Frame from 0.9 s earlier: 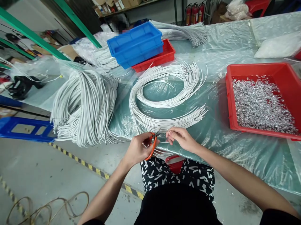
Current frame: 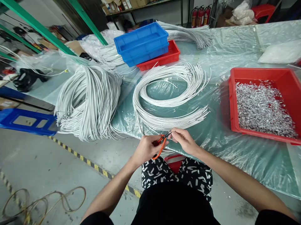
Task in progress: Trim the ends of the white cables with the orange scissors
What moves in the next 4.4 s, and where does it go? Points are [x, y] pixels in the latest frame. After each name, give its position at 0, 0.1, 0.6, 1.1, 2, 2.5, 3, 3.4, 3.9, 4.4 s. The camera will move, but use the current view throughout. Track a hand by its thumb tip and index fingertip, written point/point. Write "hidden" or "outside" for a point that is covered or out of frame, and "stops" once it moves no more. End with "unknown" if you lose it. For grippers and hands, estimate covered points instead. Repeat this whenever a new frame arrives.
orange-handled scissors: [161, 144] [161, 144] [162, 143] [161, 146] [160, 147] [160, 140] [161, 139] [162, 137] [163, 136] [158, 141]
left hand: [166, 143]/[155, 147] [166, 143]/[155, 147] [168, 142]/[155, 147] [167, 145]/[154, 150] [165, 147]/[154, 153] [165, 140]/[164, 139] [166, 137]/[165, 138] [169, 136]/[166, 138] [170, 135]/[168, 137] [161, 141]/[162, 139]
right hand: [172, 132]/[169, 140] [172, 132]/[170, 141] [172, 133]/[170, 142] [170, 136]/[173, 142] [169, 139]/[173, 145] [168, 136]/[167, 142] [167, 137]/[168, 138] [169, 134]/[171, 136] [170, 134]/[171, 137] [168, 139]/[169, 140]

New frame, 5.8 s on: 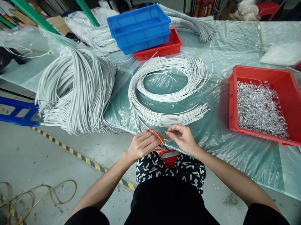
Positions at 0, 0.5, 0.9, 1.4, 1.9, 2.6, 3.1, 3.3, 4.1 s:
orange-handled scissors: [160, 140] [156, 122] [170, 106] [157, 115] [159, 133] [161, 132] [162, 132] [161, 130] [170, 105]
left hand: [159, 140]/[161, 142] [161, 120]/[160, 122] [175, 107]/[169, 111] [164, 113]/[163, 115] [165, 133]/[166, 130] [165, 131]/[164, 134] [165, 130]/[164, 134] [165, 127]/[163, 130] [174, 106]/[170, 109]
right hand: [165, 133]/[168, 135] [168, 129]/[169, 131] [168, 128]/[169, 130] [170, 125]/[169, 128] [167, 131]/[170, 133] stops

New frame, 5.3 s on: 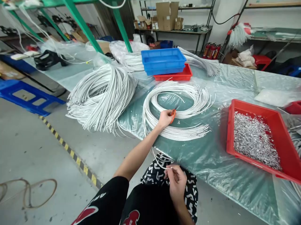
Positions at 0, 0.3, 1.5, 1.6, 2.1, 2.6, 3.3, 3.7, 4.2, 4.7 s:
orange-handled scissors: [174, 114] [173, 115] [172, 114] [172, 114] [171, 114] [172, 115] [168, 119] [161, 140] [162, 143] [161, 144]
white cable: [161, 166] [161, 159] hidden hidden hidden hidden hidden hidden hidden hidden
white cable: hidden hidden [176, 141] [175, 147] [169, 139] [170, 140] [171, 141] stops
left hand: [177, 114]/[172, 118] [176, 114]/[171, 118] [176, 114]/[173, 117] [175, 114]/[173, 117] [175, 113]/[173, 116] [177, 114]/[174, 117] [173, 119]/[170, 122] [164, 140]/[156, 142] [166, 143]/[154, 145] [166, 145]/[154, 146]
right hand: [170, 165]/[168, 169] [170, 163]/[170, 162] [188, 146]/[187, 146] [187, 150]/[186, 151] [177, 133]/[178, 134] [177, 132]/[174, 136] [176, 135]/[174, 138] [175, 137]/[172, 140] [173, 140]/[171, 142] [172, 140]/[171, 144]

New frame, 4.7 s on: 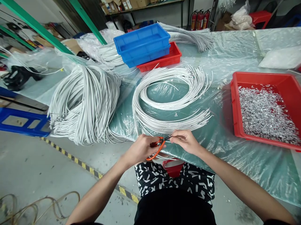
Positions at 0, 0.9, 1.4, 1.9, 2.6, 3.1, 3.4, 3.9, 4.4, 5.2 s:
orange-handled scissors: [159, 146] [159, 150] [162, 151] [160, 149] [158, 150] [158, 153] [161, 156] [155, 155] [160, 148] [159, 148]
left hand: [164, 145]/[151, 150] [165, 150]/[153, 157] [167, 148]/[157, 157] [167, 149]/[154, 154] [164, 150]/[150, 155] [165, 152]/[153, 160] [168, 153]/[161, 163] [165, 151]/[163, 151] [169, 145]/[169, 143] [164, 147]/[163, 151]
right hand: [169, 139]/[170, 143] [171, 140]/[175, 146] [173, 140]/[174, 145] [171, 140]/[171, 145] [169, 142]/[170, 149] [170, 143]/[172, 148] [171, 140]/[173, 150] [171, 142]/[172, 147] [171, 142]/[173, 148] [169, 145]/[170, 151]

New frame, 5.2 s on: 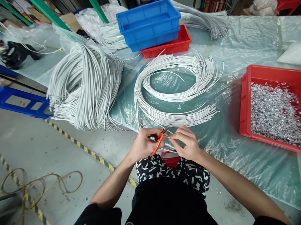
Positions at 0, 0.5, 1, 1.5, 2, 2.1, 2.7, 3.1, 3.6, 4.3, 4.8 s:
orange-handled scissors: [160, 139] [157, 137] [154, 144] [158, 147] [158, 147] [158, 147] [159, 147] [159, 147] [159, 148] [150, 146] [159, 147]
white cable: [168, 136] [167, 135] [167, 135] [167, 134] [167, 134] [167, 134] [170, 136] [170, 136] [168, 136] [164, 143] [166, 147]
left hand: [165, 139]/[164, 143] [167, 137]/[165, 139] [163, 144]/[158, 145] [163, 147]/[157, 152] [164, 147]/[158, 151] [164, 147]/[158, 152] [165, 148]/[155, 153] [164, 147]/[154, 152] [164, 147]/[156, 154] [159, 143]/[154, 147] [160, 146]/[157, 151]
right hand: [170, 138]/[171, 143] [169, 137]/[170, 141] [169, 136]/[167, 138] [169, 136]/[167, 137] [170, 136]/[167, 139] [170, 136]/[168, 139] [171, 136]/[170, 144] [171, 138]/[172, 144] [170, 138]/[171, 143] [166, 141]/[165, 145] [165, 147]/[166, 150]

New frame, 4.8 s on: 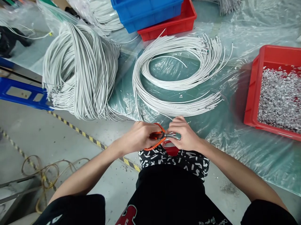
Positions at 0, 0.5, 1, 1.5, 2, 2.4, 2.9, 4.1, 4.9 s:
orange-handled scissors: [159, 136] [158, 134] [157, 132] [157, 134] [157, 134] [157, 134] [158, 118] [172, 112] [168, 118]
white cable: [167, 136] [165, 134] [164, 133] [164, 135] [164, 135] [164, 135] [160, 137] [179, 119] [174, 117]
left hand: [160, 134]/[158, 140] [164, 137]/[160, 139] [164, 135]/[161, 138] [163, 138]/[157, 142] [162, 139]/[158, 141] [161, 140]/[158, 141] [165, 118]/[161, 122] [181, 112]/[177, 116] [170, 119]/[168, 122]
right hand: [166, 136]/[167, 138] [163, 136]/[163, 138] [164, 134]/[164, 137] [163, 136]/[164, 138] [163, 136]/[163, 138] [163, 136]/[164, 138] [162, 137]/[163, 140] [184, 109]/[180, 120] [176, 117]/[178, 124]

